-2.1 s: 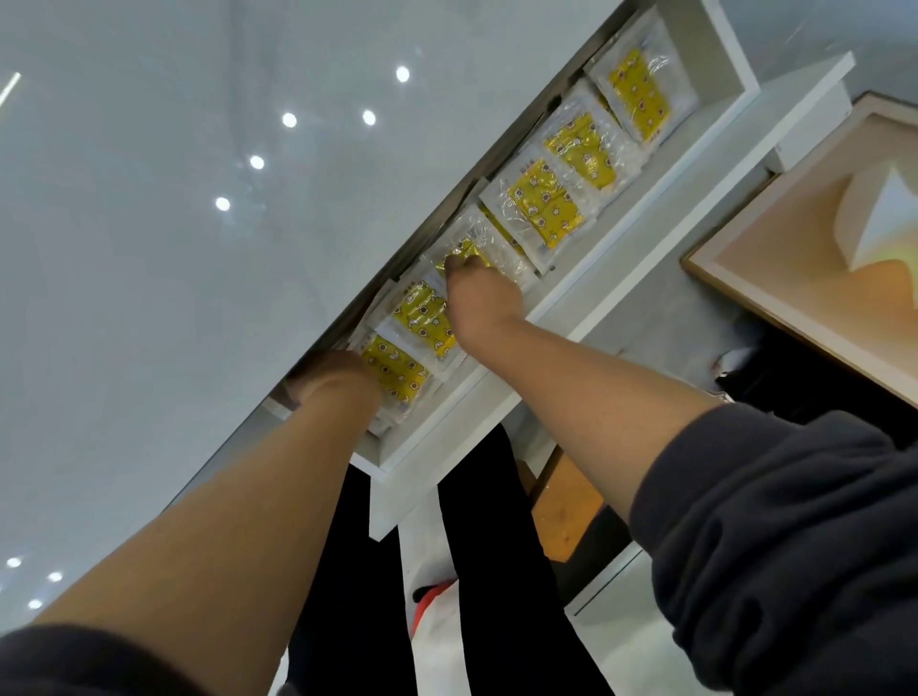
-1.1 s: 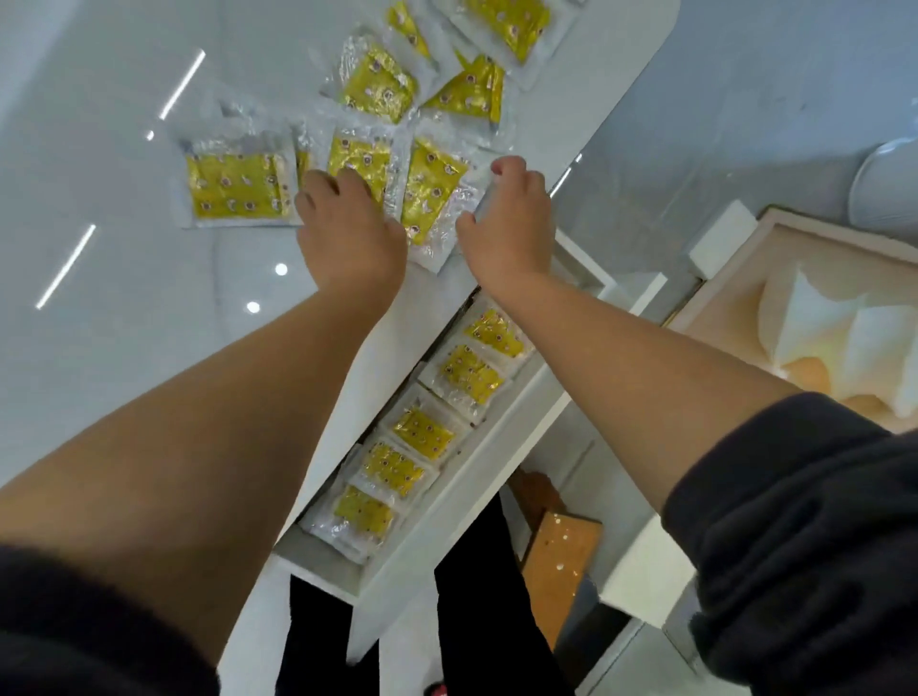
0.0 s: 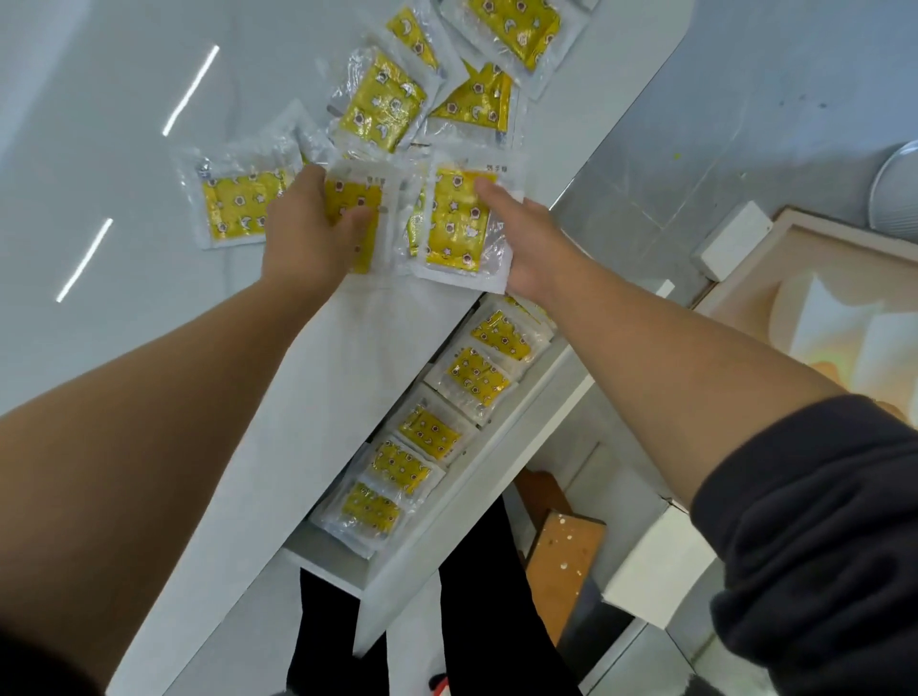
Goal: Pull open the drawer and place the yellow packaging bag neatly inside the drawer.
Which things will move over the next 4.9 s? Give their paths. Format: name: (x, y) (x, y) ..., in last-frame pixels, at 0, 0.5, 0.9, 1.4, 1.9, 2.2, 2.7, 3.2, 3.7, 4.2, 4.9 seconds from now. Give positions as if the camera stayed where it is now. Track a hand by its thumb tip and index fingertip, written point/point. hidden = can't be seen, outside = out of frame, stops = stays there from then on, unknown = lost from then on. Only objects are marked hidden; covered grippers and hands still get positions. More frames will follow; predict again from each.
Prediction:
bunch of yellow packets: (459, 218) (440, 242) (432, 246) (441, 364) (424, 494) (410, 487) (396, 491) (386, 479) (361, 451) (354, 513) (374, 523)
bunch of yellow packets: (241, 204) (279, 226) (275, 249) (319, 386) (360, 541) (367, 511) (367, 520) (350, 514) (347, 508) (329, 527) (355, 533)
yellow packet with clear edges: (353, 222) (309, 188) stops
left hand: (362, 202)/(340, 199) (281, 238)/(264, 207) (287, 238)/(267, 206) (340, 368)/(299, 309) (357, 525)/(351, 518) (355, 518)/(336, 498) (349, 514)/(342, 496) (336, 508)/(329, 494) (323, 507)/(314, 488) (330, 494)/(354, 486) (352, 509)/(350, 490)
right hand: (455, 182)/(463, 198) (448, 215)/(459, 203) (440, 221)/(444, 204) (449, 348)/(456, 329) (425, 470)/(424, 452) (410, 469)/(413, 445) (396, 477)/(402, 443) (394, 463)/(400, 443) (376, 444)/(397, 425) (360, 501)/(372, 470) (379, 498)/(384, 470)

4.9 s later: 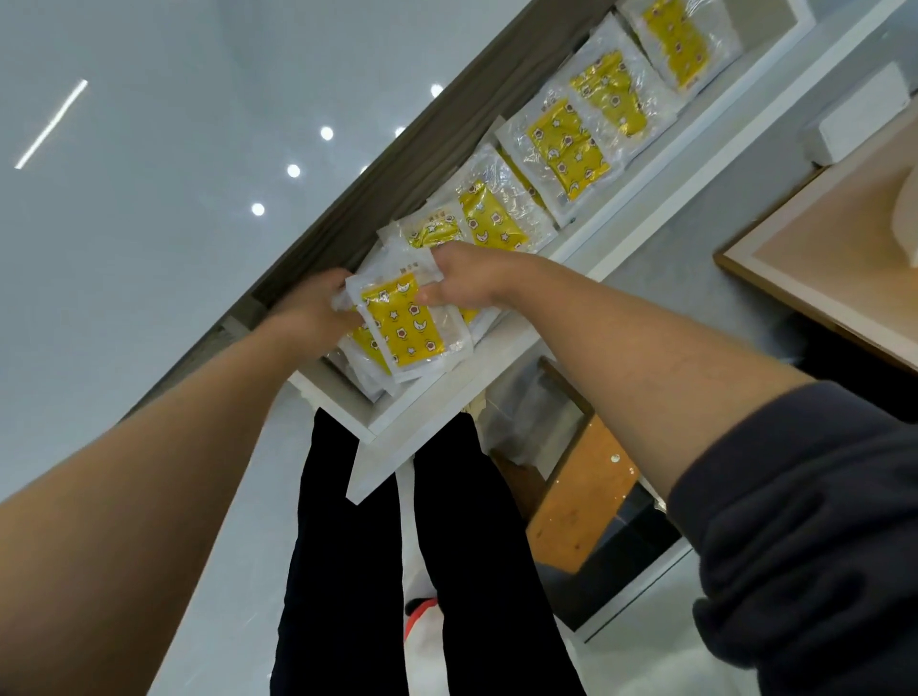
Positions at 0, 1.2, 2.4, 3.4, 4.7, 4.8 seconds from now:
bunch of yellow packets: (402, 319) (410, 283) (464, 211) (453, 218) stops
left hand: (365, 311)/(364, 291) (386, 290)/(355, 220) (463, 230)/(471, 210) outside outside outside
right hand: (409, 294)/(415, 273) (416, 273)/(416, 244) (521, 197)/(523, 177) outside outside outside

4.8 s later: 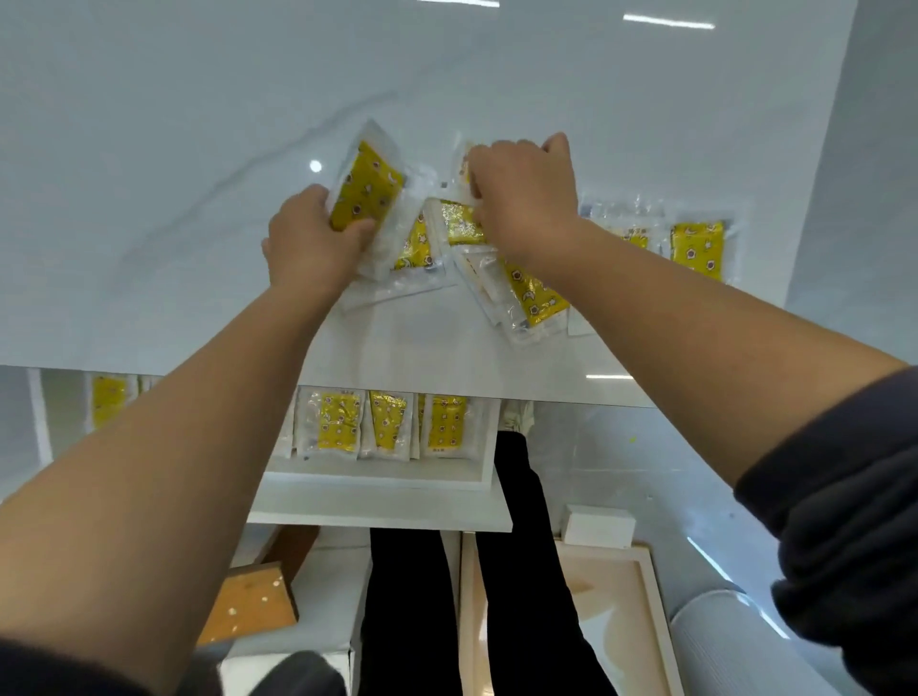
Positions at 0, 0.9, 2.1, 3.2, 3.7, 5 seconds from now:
yellow packet with clear edges: (367, 188) (412, 249) (358, 417) (367, 409) hidden (381, 421)
yellow packet with clear edges: (470, 175) (484, 197) (429, 422) stops
bunch of yellow packets: (534, 294) (534, 294) (534, 294) (534, 294) (534, 294) (506, 306)
bunch of yellow packets: (631, 238) (631, 238) (631, 238) (631, 238) (631, 238) (601, 300)
left hand: (367, 221)/(339, 224) (382, 258)/(379, 251) (347, 419)/(332, 399) (364, 432)/(379, 413) (490, 319)/(470, 291) (506, 306)/(490, 275)
right hand: (494, 197)/(481, 177) (507, 186)/(508, 157) (428, 430)/(447, 418) (435, 444)/(427, 415) (578, 332)/(565, 326) (593, 285)/(585, 277)

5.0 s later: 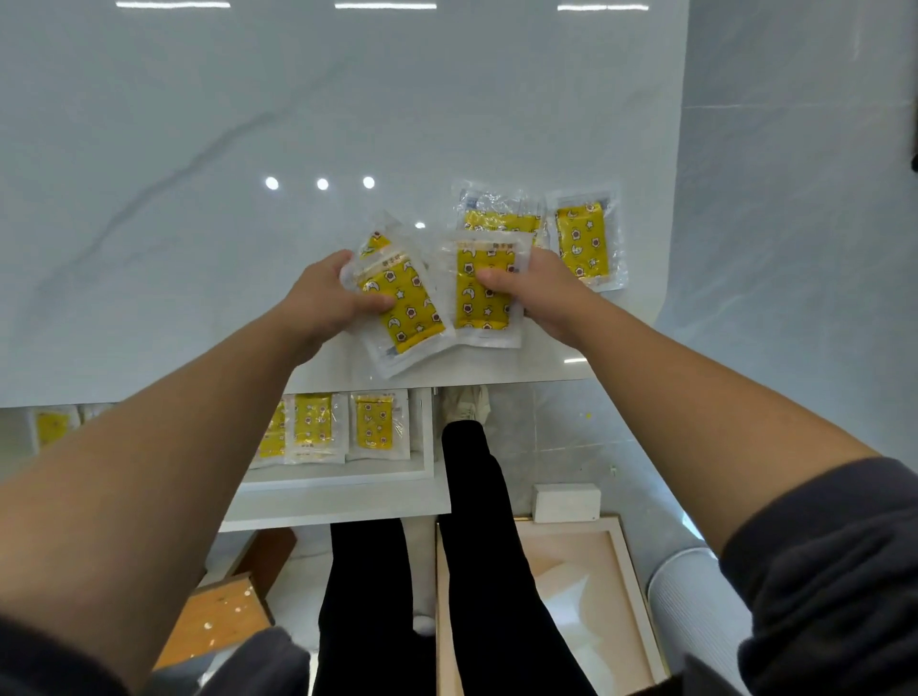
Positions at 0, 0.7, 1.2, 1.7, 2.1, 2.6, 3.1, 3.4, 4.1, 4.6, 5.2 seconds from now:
bunch of yellow packets: (400, 301) (424, 293) (461, 290) (480, 287) (453, 310) (439, 322) (391, 374) (281, 456) (276, 432) (262, 429) (262, 426)
bunch of yellow packets: (485, 286) (491, 306) (589, 263) (590, 257) (602, 254) (576, 243) (489, 360) (394, 434) (350, 429) (369, 434) (365, 425)
left hand: (397, 301)/(384, 274) (442, 283)/(438, 269) (470, 277)/(450, 267) (486, 260)/(476, 249) (463, 289)/(447, 289) (447, 299)/(433, 296) (394, 354)/(392, 347) (281, 436)/(281, 437) (264, 415)/(253, 408) (239, 416)/(231, 427) (240, 423)/(209, 388)
right hand: (475, 273)/(471, 266) (479, 296)/(474, 286) (581, 250)/(588, 251) (591, 249)/(610, 244) (607, 252)/(623, 248) (585, 254)/(596, 239) (475, 350)/(481, 338) (372, 432)/(382, 415) (328, 419)/(354, 414) (365, 426)/(377, 434) (344, 422)/(334, 368)

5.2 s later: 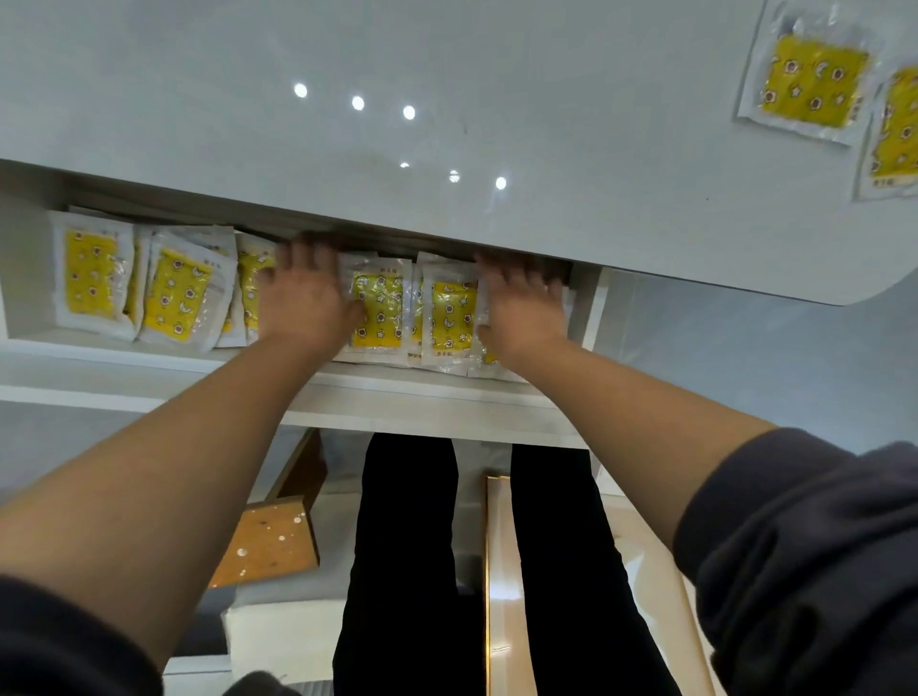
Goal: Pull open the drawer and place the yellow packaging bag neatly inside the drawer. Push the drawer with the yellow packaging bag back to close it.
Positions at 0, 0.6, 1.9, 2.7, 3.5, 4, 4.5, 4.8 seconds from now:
white drawer: (251, 342) (251, 342) (251, 342) (251, 342) (251, 342) (251, 342) (251, 342) (285, 342)
bunch of yellow packets: (376, 309) (380, 328) hidden hidden (320, 306) stops
bunch of yellow packets: (509, 330) (518, 337) hidden hidden (479, 346) stops
yellow packet with clear edges: (813, 82) (813, 82) (828, 76) (786, 125) (266, 304) (263, 309) (249, 310) (249, 310)
yellow packet with clear edges: (899, 125) (899, 125) outside (891, 125) (375, 306) (356, 316) (344, 322) (344, 322)
left hand: (354, 298)/(319, 243) (398, 302)/(403, 252) (774, 99)/(834, 1) (776, 135)/(759, 108) (254, 283)/(229, 263) (232, 312)/(204, 303) (229, 349)/(217, 391) (222, 390)/(238, 442)
right hand: (484, 321)/(484, 250) (496, 320)/(492, 264) (882, 128)/outside (871, 149)/(886, 149) (389, 317)/(398, 315) (388, 341)/(405, 349) (380, 409)/(344, 448) (368, 414)/(357, 426)

